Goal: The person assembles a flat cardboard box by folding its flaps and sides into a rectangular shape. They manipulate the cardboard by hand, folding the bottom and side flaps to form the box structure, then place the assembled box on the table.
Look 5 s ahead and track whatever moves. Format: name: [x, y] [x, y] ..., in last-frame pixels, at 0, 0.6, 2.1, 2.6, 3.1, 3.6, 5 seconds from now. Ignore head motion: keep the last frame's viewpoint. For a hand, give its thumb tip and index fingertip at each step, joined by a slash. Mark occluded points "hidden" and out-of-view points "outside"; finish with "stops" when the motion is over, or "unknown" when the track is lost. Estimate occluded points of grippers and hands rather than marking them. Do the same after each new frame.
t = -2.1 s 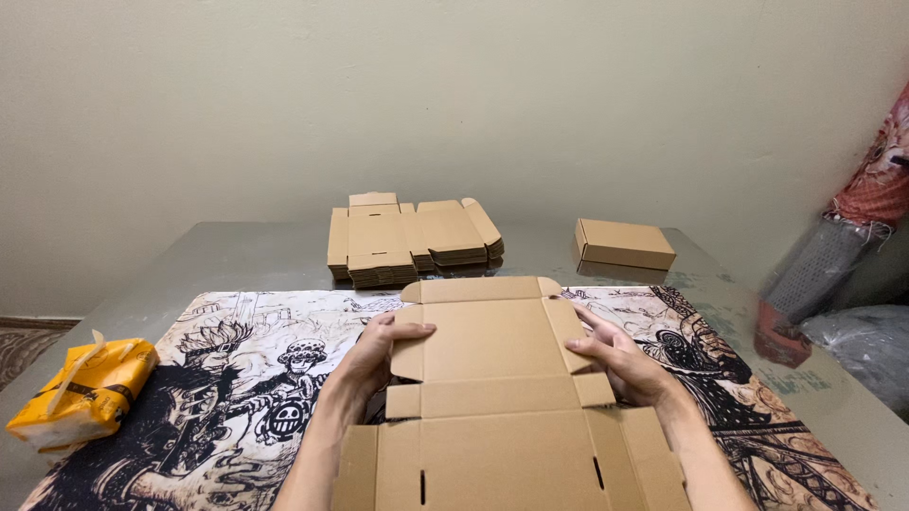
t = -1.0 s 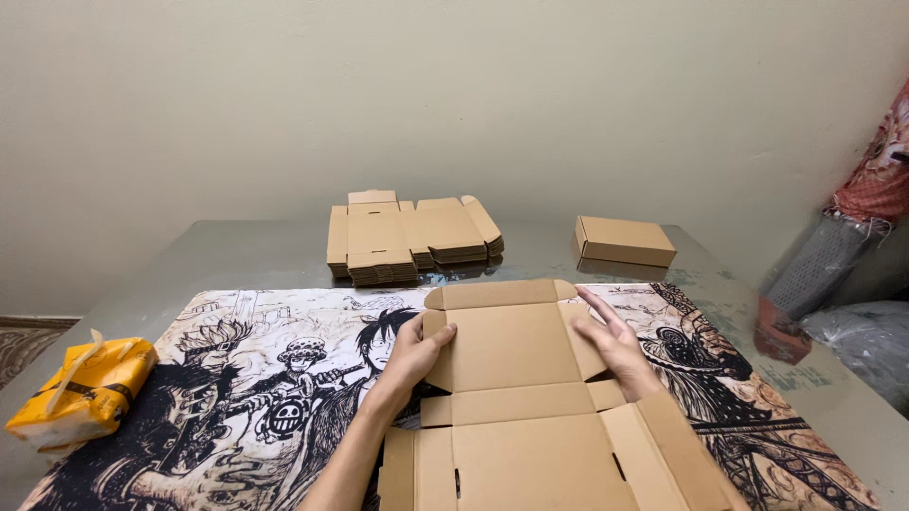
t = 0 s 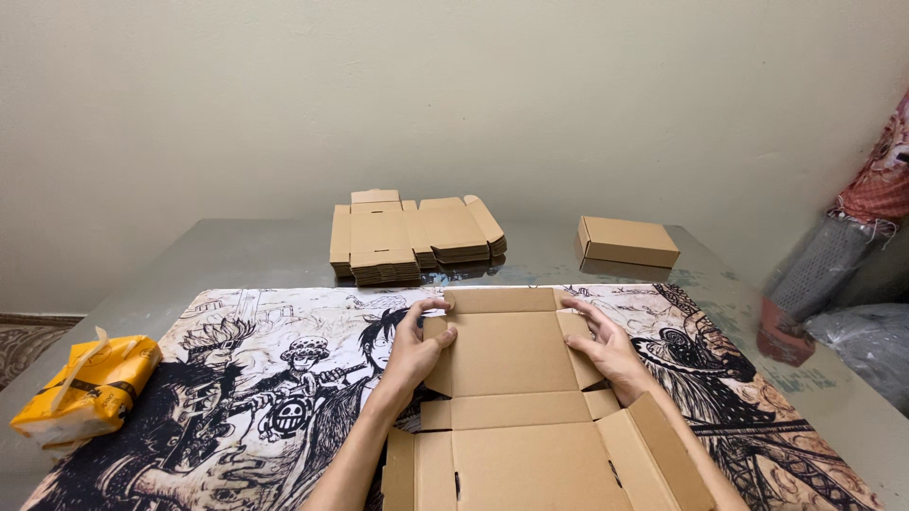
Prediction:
brown cardboard box blank: [521, 413] [513, 422] [524, 429] [524, 426] [522, 409] [516, 395] [512, 396]
left hand: [450, 334]/[446, 306] [428, 321]/[435, 310] [447, 328]/[449, 312] [450, 316]/[453, 316] [463, 328]/[461, 334] [450, 312]/[452, 323] [442, 309]/[448, 319]
right hand: [559, 350]/[561, 300] [551, 360]/[553, 306] [563, 337]/[569, 309] [570, 327]/[574, 311] [587, 312]/[585, 305] [578, 314]/[574, 302] [573, 324]/[562, 316]

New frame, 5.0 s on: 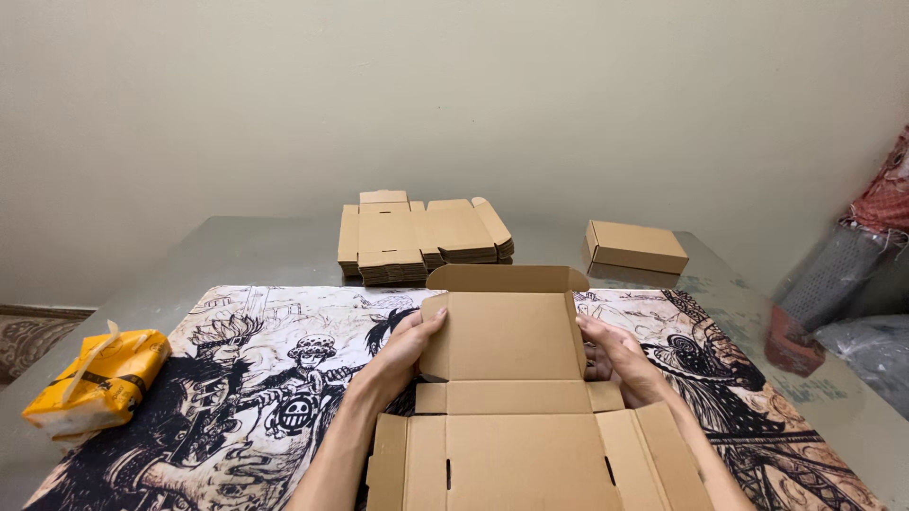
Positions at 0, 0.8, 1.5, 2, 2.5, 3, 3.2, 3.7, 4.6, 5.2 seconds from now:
brown cardboard box blank: [518, 400] [526, 389] [511, 377] [509, 365] [513, 377] [516, 380] [516, 378] [537, 354] [517, 358] [508, 349]
left hand: [450, 311]/[455, 321] [439, 288]/[467, 304] [433, 297]/[448, 317] [425, 291]/[440, 298] [437, 295]/[453, 314] [425, 303]/[434, 313] [426, 299]/[441, 310] [445, 311]/[473, 334] [465, 337]/[460, 343] [450, 322]/[415, 351]
right hand: [581, 329]/[569, 321] [577, 332]/[575, 327] [595, 318]/[575, 337] [624, 356]/[598, 334] [568, 344]/[566, 360] [567, 329]/[561, 345] [570, 334]/[569, 342] [589, 314]/[575, 308] [598, 317]/[567, 331] [592, 333]/[566, 311]

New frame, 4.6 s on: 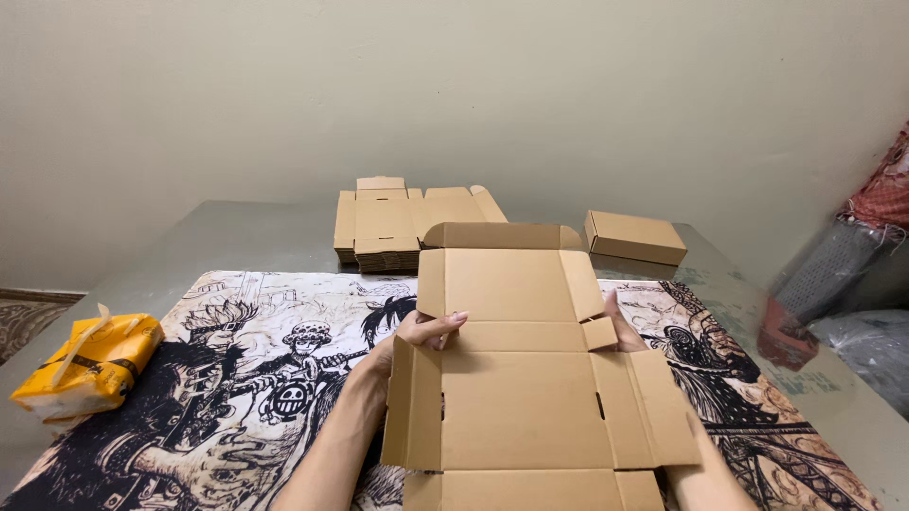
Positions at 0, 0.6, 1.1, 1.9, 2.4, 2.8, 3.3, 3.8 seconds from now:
brown cardboard box blank: [516, 345] [506, 336] [526, 316] [510, 312] [513, 316] [544, 316] [552, 304] [494, 263]
left hand: [463, 324]/[458, 330] [449, 308]/[414, 336] [426, 294]/[438, 300] [416, 293]/[436, 311] [412, 288]/[449, 311] [425, 284]/[485, 307] [492, 337]/[490, 336] [450, 312]/[449, 304]
right hand: [597, 305]/[565, 319] [591, 321]/[565, 299] [616, 326]/[591, 303] [609, 289]/[577, 313] [604, 308]/[575, 340] [617, 316]/[607, 308] [646, 317]/[636, 296] [633, 298]/[605, 294]

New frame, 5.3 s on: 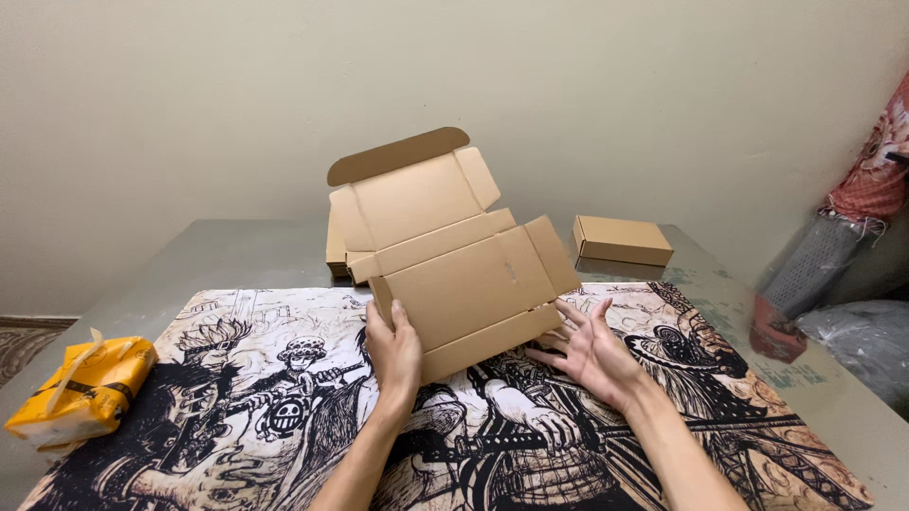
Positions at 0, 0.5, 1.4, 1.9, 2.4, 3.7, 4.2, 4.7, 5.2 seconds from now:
brown cardboard box blank: [445, 254] [462, 256] [481, 256] [515, 251] [488, 248] [494, 259] [495, 256] [499, 253] [499, 240]
left hand: [398, 313]/[396, 306] [408, 308]/[408, 296] [432, 314]/[439, 306] [475, 335]/[475, 304] [444, 310]/[436, 303] [449, 302]/[454, 308] [453, 307]/[453, 310] [451, 311]/[453, 323] [455, 312]/[457, 324]
right hand: [613, 300]/[556, 305] [583, 304]/[570, 302] [546, 326]/[545, 316] [576, 319]/[576, 306] [552, 317]/[555, 313] [600, 299]/[587, 323] [581, 313]/[582, 327] [588, 312]/[581, 331] [581, 309]/[585, 320]

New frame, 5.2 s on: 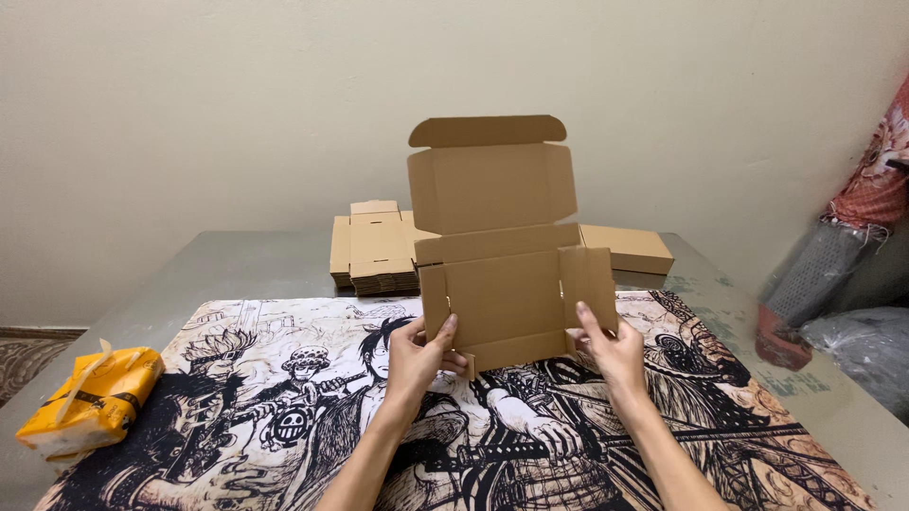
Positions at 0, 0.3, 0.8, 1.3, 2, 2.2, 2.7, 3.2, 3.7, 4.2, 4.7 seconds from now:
brown cardboard box blank: [500, 250] [502, 248] [504, 276] [522, 266] [469, 306] [470, 308] [477, 309] [500, 328] [517, 329] stops
left hand: [457, 321]/[460, 333] [467, 326]/[466, 337] [504, 389]/[488, 353] [438, 314]/[456, 319] [438, 323]/[411, 328] [449, 329]/[414, 333] [456, 331]/[428, 331] [481, 347]/[478, 320] [468, 394]/[496, 326] [479, 393]/[499, 327] [503, 399]/[494, 318]
right hand: [583, 318]/[586, 329] [589, 314]/[590, 331] [608, 309]/[609, 310] [623, 307]/[623, 305] [580, 319]/[575, 316] [559, 330]/[567, 318] [563, 318]/[568, 306] [552, 332]/[552, 311] [588, 318]/[569, 312] [562, 332]/[562, 306] [559, 328]/[562, 308]

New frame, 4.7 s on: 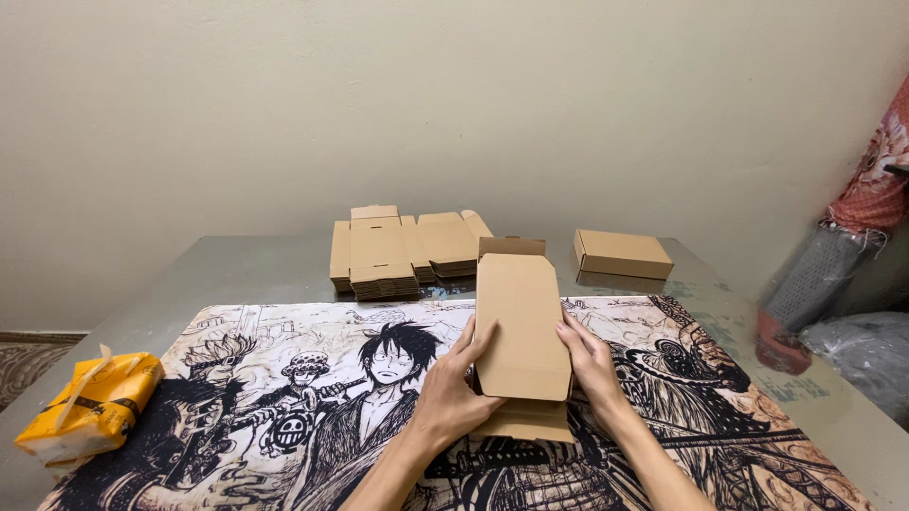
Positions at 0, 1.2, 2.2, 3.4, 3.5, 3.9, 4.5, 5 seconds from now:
brown cardboard box blank: [521, 336] [523, 337] [519, 338] [511, 333] [509, 331] [517, 334] [520, 330] [482, 311]
left hand: [503, 404]/[494, 322] [529, 403]/[479, 309] [499, 360]/[475, 311] [481, 347]/[460, 312] [478, 346]/[458, 312] [512, 372]/[465, 310] [516, 370]/[460, 305] [443, 326]/[465, 319]
right hand: [559, 333]/[561, 313] [563, 332]/[563, 320] [560, 336]/[549, 333] [558, 325]/[565, 314] [547, 328]/[557, 314] [562, 330]/[558, 317] [581, 318]/[549, 321] [546, 349]/[555, 312]

